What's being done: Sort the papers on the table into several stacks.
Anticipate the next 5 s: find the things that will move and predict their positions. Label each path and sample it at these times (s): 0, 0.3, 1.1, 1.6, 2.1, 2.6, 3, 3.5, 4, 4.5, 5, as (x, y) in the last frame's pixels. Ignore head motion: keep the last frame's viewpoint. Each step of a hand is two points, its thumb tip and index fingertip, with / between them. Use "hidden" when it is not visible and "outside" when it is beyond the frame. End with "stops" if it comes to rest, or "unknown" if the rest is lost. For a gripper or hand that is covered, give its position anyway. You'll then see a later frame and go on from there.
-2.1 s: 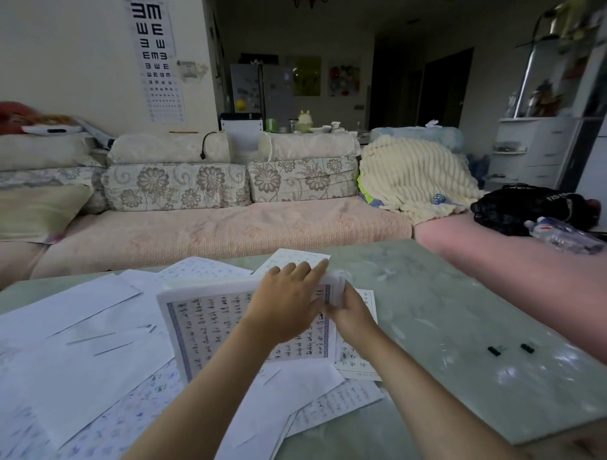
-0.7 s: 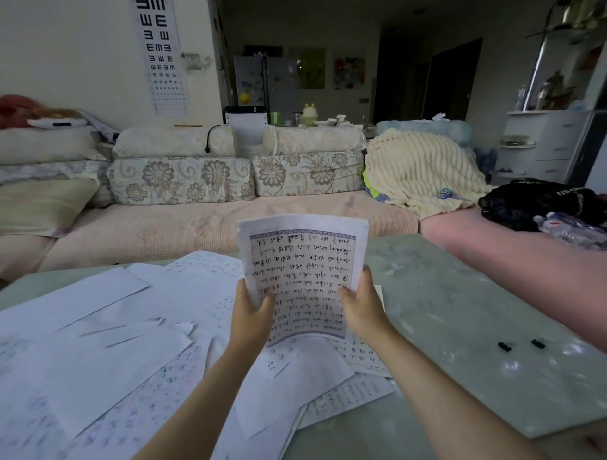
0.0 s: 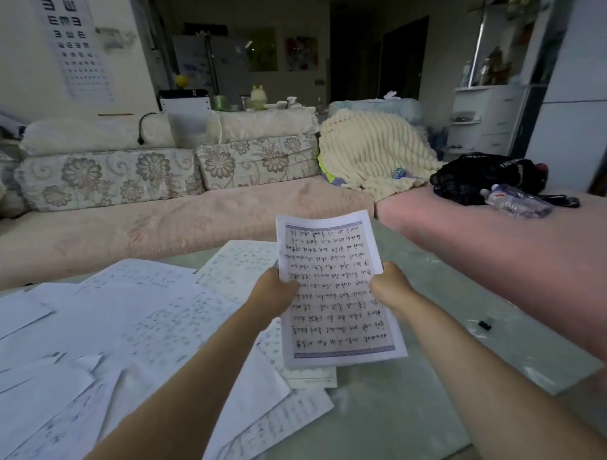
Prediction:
stack of purple-bordered handwriting sheets: (336, 289) (379, 302) (388, 300) stops
cream sheet with green writing: (239, 270) (239, 270) (239, 270) (239, 270) (252, 267) (203, 280) stops
thin white sheet covered in green characters: (171, 332) (171, 332) (171, 332) (171, 332) (171, 332) (171, 332) (211, 346) (208, 348) (263, 311) (258, 310) (259, 304)
left hand: (295, 280)/(297, 278) (345, 287)/(343, 289) (294, 293)/(287, 274) (268, 304)/(253, 277) (263, 294)/(258, 297) (209, 317)/(171, 293) (184, 322)/(160, 308) (161, 301)/(155, 305) (202, 301)/(193, 292) (234, 292)/(218, 285) (235, 294)/(220, 277)
right hand: (378, 284)/(368, 274) (415, 294)/(407, 292) (318, 285)/(321, 275) (285, 310)/(297, 275) (275, 273)/(280, 289) (243, 319)/(256, 280) (252, 309)/(255, 287) (221, 319)/(232, 295) (277, 305)/(304, 269) (260, 312)/(266, 290) (262, 307)/(276, 286)

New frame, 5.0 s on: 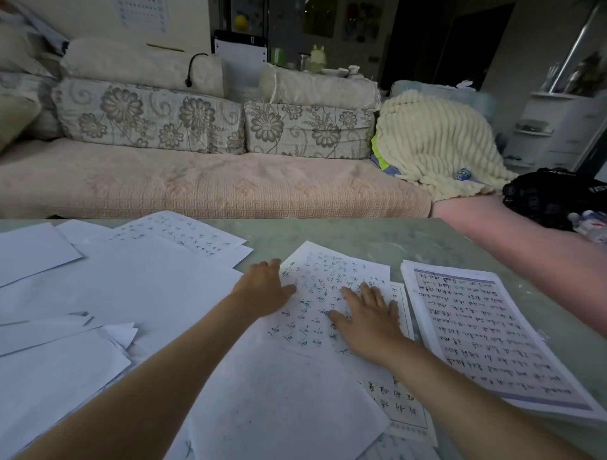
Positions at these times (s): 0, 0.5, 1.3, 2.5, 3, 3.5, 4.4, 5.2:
practice sheet with black character grid: (394, 394) (394, 394) (394, 394) (394, 394) (394, 394) (394, 394) (443, 415) outside
thin white sheet covered in green characters: (327, 304) (344, 303) (344, 303) (344, 303) (344, 303) (344, 303) (327, 220) (338, 277)
thin blank white sheet: (285, 403) (272, 400) (261, 364) (247, 369) (354, 328) (349, 333) (325, 329) (340, 361)
left hand: (296, 284)/(278, 258) (218, 399)/(222, 304) (195, 347)/(194, 355) (168, 366)/(200, 322) (290, 305)/(284, 277) (297, 281)/(281, 266) (285, 312)/(290, 294) (313, 327)/(297, 315)
right hand: (331, 308)/(344, 283) (266, 446)/(258, 337) (294, 418)/(276, 380) (314, 369)/(307, 365) (400, 313)/(418, 301) (360, 328)/(369, 295) (372, 312)/(374, 298) (384, 314)/(395, 307)

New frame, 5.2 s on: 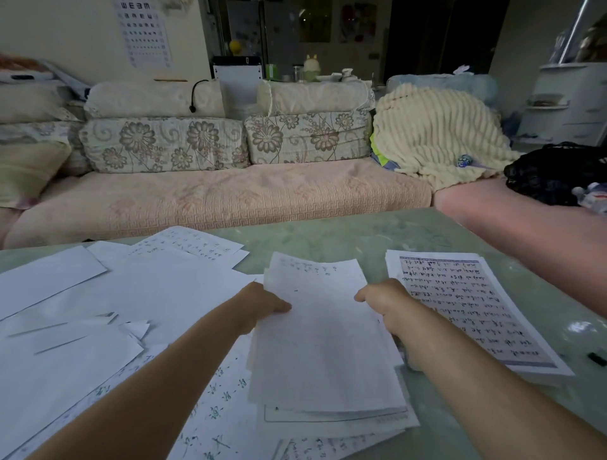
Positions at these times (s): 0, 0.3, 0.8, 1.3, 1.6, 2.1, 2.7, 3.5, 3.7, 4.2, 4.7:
practice sheet with black character grid: (332, 419) (301, 426) hidden hidden hidden hidden hidden hidden hidden hidden hidden
thin white sheet covered in green characters: (315, 267) (303, 228) (266, 137) hidden hidden hidden hidden hidden hidden hidden hidden
thin blank white sheet: (322, 341) (300, 321) (274, 252) (261, 277) (264, 270) (351, 294) (458, 313) (462, 306) stops
blank white sheet: hidden hidden outside outside outside outside outside outside outside (218, 330) (289, 317)
left hand: (292, 312)/(282, 303) (272, 300)/(266, 285) (231, 244)/(218, 220) (213, 265)/(194, 246) (209, 274)/(200, 260) (291, 277)/(298, 273) (405, 294)/(394, 290) (317, 296)/(307, 274) (294, 318)/(273, 276) (289, 320)/(267, 281) (257, 362)/(261, 320)
right hand: (359, 298)/(372, 291) (345, 294)/(358, 283) (321, 246)/(324, 233) (308, 265)/(308, 239) (318, 284)/(315, 266) (403, 284)/(390, 271) (521, 309)/(509, 293) (356, 309)/(356, 286) (322, 307)/(339, 288) (321, 317)/(335, 308) (371, 293)/(378, 285)

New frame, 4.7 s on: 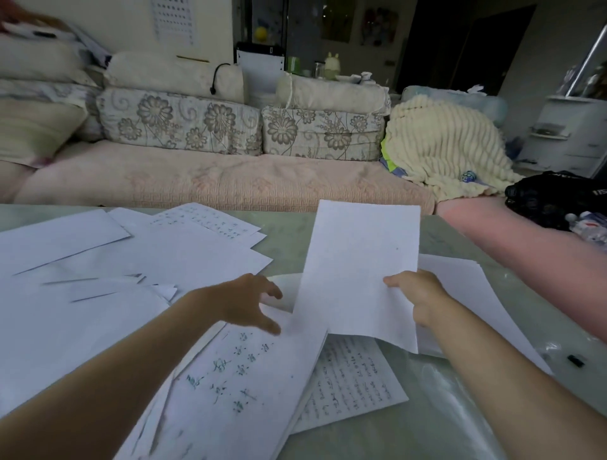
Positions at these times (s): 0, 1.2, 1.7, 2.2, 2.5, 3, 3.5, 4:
blank white sheet: (360, 275) (420, 279) (434, 299) (420, 293) (394, 282) hidden hidden hidden
white sheet with a few green characters: (237, 379) (318, 319) (338, 341) (355, 339) (359, 337) (394, 351) (337, 415) (345, 420)
sheet with dense grey handwriting: hidden (225, 408) (225, 408) (225, 408) (229, 417) (296, 327) (323, 344) (320, 344)
left hand: (280, 331)/(282, 296) (272, 275)/(268, 278) (295, 315)/(286, 291) (258, 393)/(269, 338) (269, 379)/(263, 344) (271, 258)/(273, 264) (277, 305)/(283, 306) (272, 315)/(262, 282)
right hand: (386, 282)/(391, 276) (352, 289)/(348, 297) (369, 329)/(383, 319) (396, 317)/(393, 314) (398, 317)/(387, 311) (402, 318)/(391, 309) (361, 330)/(364, 329) (354, 316)/(365, 309)

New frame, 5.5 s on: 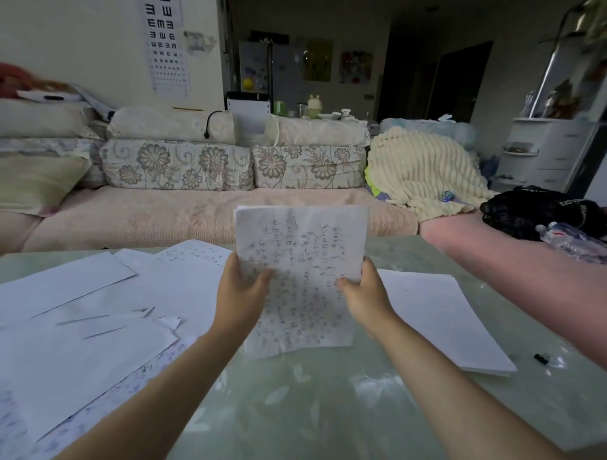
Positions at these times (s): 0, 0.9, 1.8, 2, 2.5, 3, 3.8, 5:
sheet with dense grey handwriting: (302, 280) (368, 303) (428, 322) (414, 325) (341, 334) (353, 323) stops
small bunch of blank white sheets: (81, 370) (81, 370) (81, 370) (81, 370) (81, 370) (81, 370) (96, 365) (119, 375)
left hand: (269, 267)/(257, 256) (330, 290)/(334, 286) (399, 308)/(396, 309) (390, 313)/(383, 312) (318, 328)/(296, 313) (206, 351)/(200, 326) (78, 401)/(81, 411) (17, 378)/(33, 383)
right hand: (341, 279)/(344, 261) (414, 297)/(401, 291) (480, 325)/(476, 316) (469, 329)/(465, 320) (381, 335)/(388, 332) (213, 365)/(219, 341) (163, 371)/(151, 347) (175, 315)/(182, 327)

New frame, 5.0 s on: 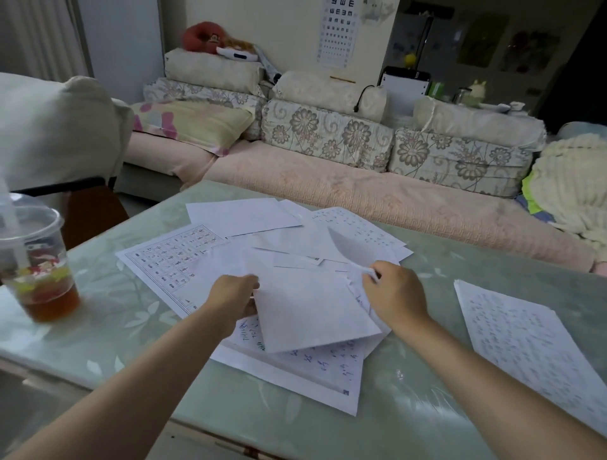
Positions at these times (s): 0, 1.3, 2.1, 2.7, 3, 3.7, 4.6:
small bunch of blank white sheets: (308, 308) (293, 321) (407, 307) (409, 304) (421, 331) (581, 438) (581, 438)
translucent blank sheet: (299, 242) (299, 242) (299, 242) (326, 240) (317, 254) (304, 207) (357, 323)
left hand: (255, 282)/(259, 290) (248, 299)/(256, 281) (324, 264)/(316, 242) (315, 245)/(317, 250) (309, 241)/(309, 246) (270, 190)/(276, 197) (295, 307)/(296, 298)
right hand: (372, 276)/(383, 290) (337, 298)/(332, 289) (425, 295)/(422, 287) (421, 295)/(417, 286) (424, 314)/(418, 300) (372, 300)/(381, 271) (404, 304)/(412, 309)

